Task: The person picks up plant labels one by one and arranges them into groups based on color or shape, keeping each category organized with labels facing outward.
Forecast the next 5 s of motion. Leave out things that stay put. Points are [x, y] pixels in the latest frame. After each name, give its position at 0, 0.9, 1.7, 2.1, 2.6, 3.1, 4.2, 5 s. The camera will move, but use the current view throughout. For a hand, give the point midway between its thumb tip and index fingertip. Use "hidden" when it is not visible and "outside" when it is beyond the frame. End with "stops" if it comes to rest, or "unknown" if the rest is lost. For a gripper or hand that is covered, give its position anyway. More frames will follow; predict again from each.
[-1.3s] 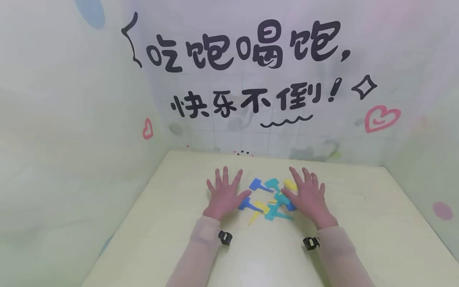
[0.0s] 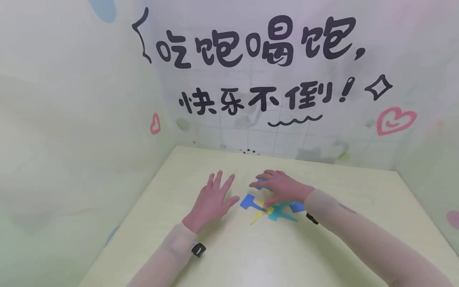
blue plant label: [250, 203] [246, 200] [245, 196] [244, 196] [245, 197] [245, 198] [220, 196] [194, 202]
right hand: [250, 196] [242, 201] [238, 196] [237, 195] [238, 198] [240, 194] [216, 194] [191, 199]

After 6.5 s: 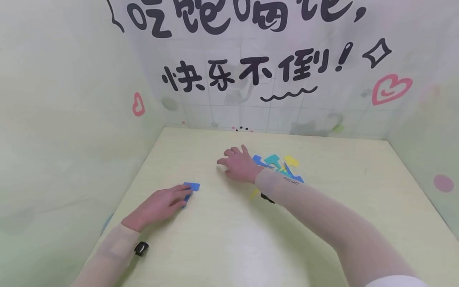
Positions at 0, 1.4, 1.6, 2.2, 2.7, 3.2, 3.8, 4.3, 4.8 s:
blue plant label: [259, 161] [252, 162] [250, 162] [252, 162] [252, 162] [254, 160] [252, 160] [248, 163] [234, 165]
right hand: [215, 167] [248, 163] [245, 163] [248, 162] [247, 163] [248, 160] [250, 158] [245, 160] [232, 163]

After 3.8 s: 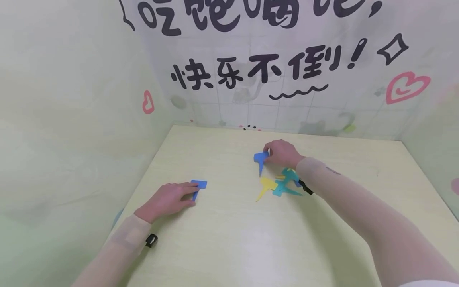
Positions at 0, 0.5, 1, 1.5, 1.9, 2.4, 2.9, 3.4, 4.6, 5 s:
blue plant label: [260, 159] [256, 162] [242, 164] [224, 172] [215, 179] [213, 186] stops
right hand: [258, 157] [253, 159] [239, 162] [222, 170] [213, 177] [211, 183] [210, 184] [209, 183] [257, 163] [272, 169]

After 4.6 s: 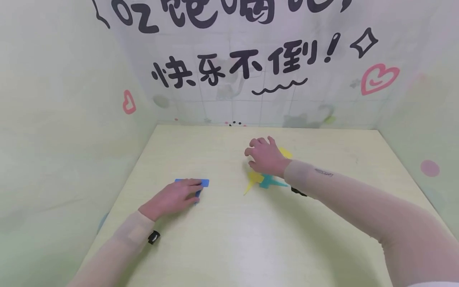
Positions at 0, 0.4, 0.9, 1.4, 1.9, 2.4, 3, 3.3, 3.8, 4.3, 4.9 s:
blue plant label: hidden hidden [286, 168] [289, 169] [292, 167] [299, 163] [300, 163] [301, 163] [302, 163] stops
right hand: [242, 159] [257, 164] [279, 174] [282, 172] [286, 170] [294, 164] [297, 165] [297, 165] [295, 166] [296, 165] [302, 163]

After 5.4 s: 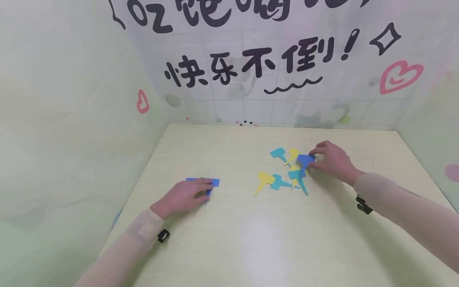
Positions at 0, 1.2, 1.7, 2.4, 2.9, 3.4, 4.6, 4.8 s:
blue plant label: [305, 163] [237, 166] [228, 181] stops
left hand: [205, 192] [205, 191] [206, 191] [206, 191] [206, 191] [208, 186] [222, 190] [223, 190]
right hand: [302, 161] [234, 164] [225, 178] [224, 181] [224, 182] [233, 159] [255, 179] [255, 177]

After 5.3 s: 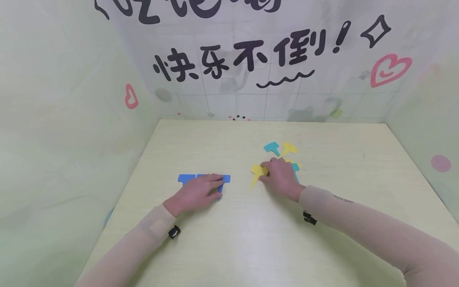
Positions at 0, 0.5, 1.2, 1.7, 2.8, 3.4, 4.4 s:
yellow plant label: [258, 171] [259, 171] [246, 176] [239, 181] stops
teal plant label: hidden hidden hidden hidden [268, 177] [293, 174] [299, 174]
teal plant label: [296, 168] [296, 168] [296, 168] [296, 168] [296, 168] hidden [316, 162]
yellow plant label: [290, 162] [290, 162] [290, 162] [290, 162] hidden [296, 161] [303, 165]
left hand: [216, 188] [217, 188] [217, 190] [216, 190] [218, 183] [231, 187] [237, 189]
right hand: [253, 173] [255, 171] [241, 174] [234, 179] [256, 178] [285, 176] [310, 164]

